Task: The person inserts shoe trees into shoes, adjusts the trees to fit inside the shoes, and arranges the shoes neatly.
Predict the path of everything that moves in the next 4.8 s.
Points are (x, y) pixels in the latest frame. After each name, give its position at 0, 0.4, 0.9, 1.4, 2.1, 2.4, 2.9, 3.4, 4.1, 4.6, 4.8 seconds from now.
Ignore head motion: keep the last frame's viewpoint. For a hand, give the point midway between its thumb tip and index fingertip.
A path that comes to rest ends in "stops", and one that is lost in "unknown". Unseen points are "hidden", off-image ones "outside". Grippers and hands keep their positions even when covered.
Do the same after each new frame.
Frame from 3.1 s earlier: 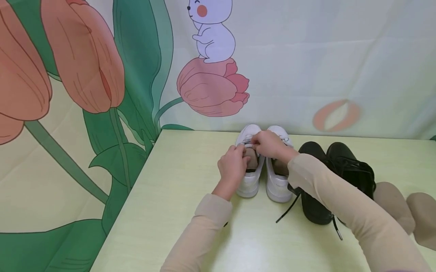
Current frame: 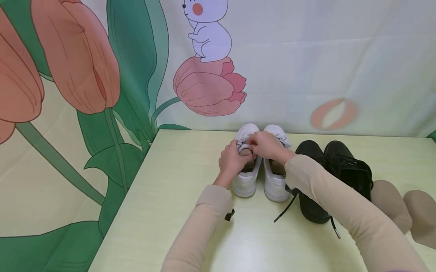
right hand: (241, 146) (241, 145) (240, 145) (240, 146) (240, 147) (240, 147) (240, 148) (240, 146) (246, 143) (256, 143) (261, 143)

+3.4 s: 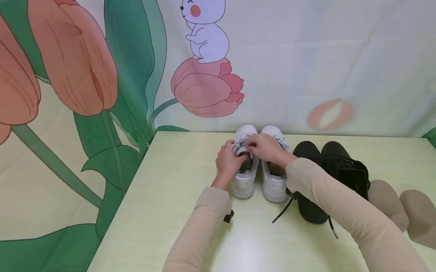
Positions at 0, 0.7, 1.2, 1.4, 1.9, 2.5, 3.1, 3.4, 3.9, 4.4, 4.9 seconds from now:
left hand: (233, 146) (233, 145) (238, 143) (242, 143) (260, 150) (282, 159) (294, 166) (300, 169) (305, 172) stops
right hand: (239, 147) (244, 144) (254, 144) (259, 144) (271, 144) (287, 145) (296, 148) (302, 150) (314, 152) (323, 155) (336, 157)

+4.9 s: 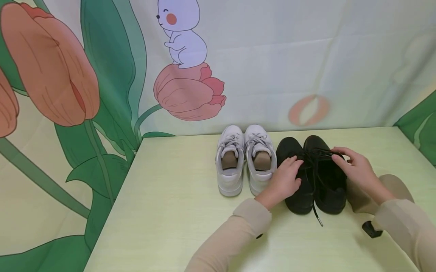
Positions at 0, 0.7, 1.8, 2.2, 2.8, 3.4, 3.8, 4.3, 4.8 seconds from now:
beige shoe tree: (361, 194) (361, 194) (361, 194) (361, 194) (361, 194) (367, 184) (368, 183) (370, 179) (372, 171)
left hand: (287, 166) (287, 163) (288, 163) (286, 163) (284, 159) (284, 160) (285, 157) stops
right hand: (314, 150) (326, 162) (338, 175) (339, 178) (339, 185) (339, 188) (339, 188) (342, 186) (346, 179)

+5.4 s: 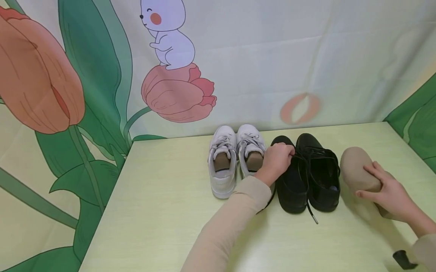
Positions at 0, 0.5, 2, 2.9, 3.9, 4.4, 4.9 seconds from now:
beige shoe tree: (359, 172) (354, 169) (337, 176) (324, 181) (311, 185) (307, 185) (303, 184)
right hand: (339, 171) (334, 170) (320, 176) (308, 181) (297, 185) (294, 183) (291, 181)

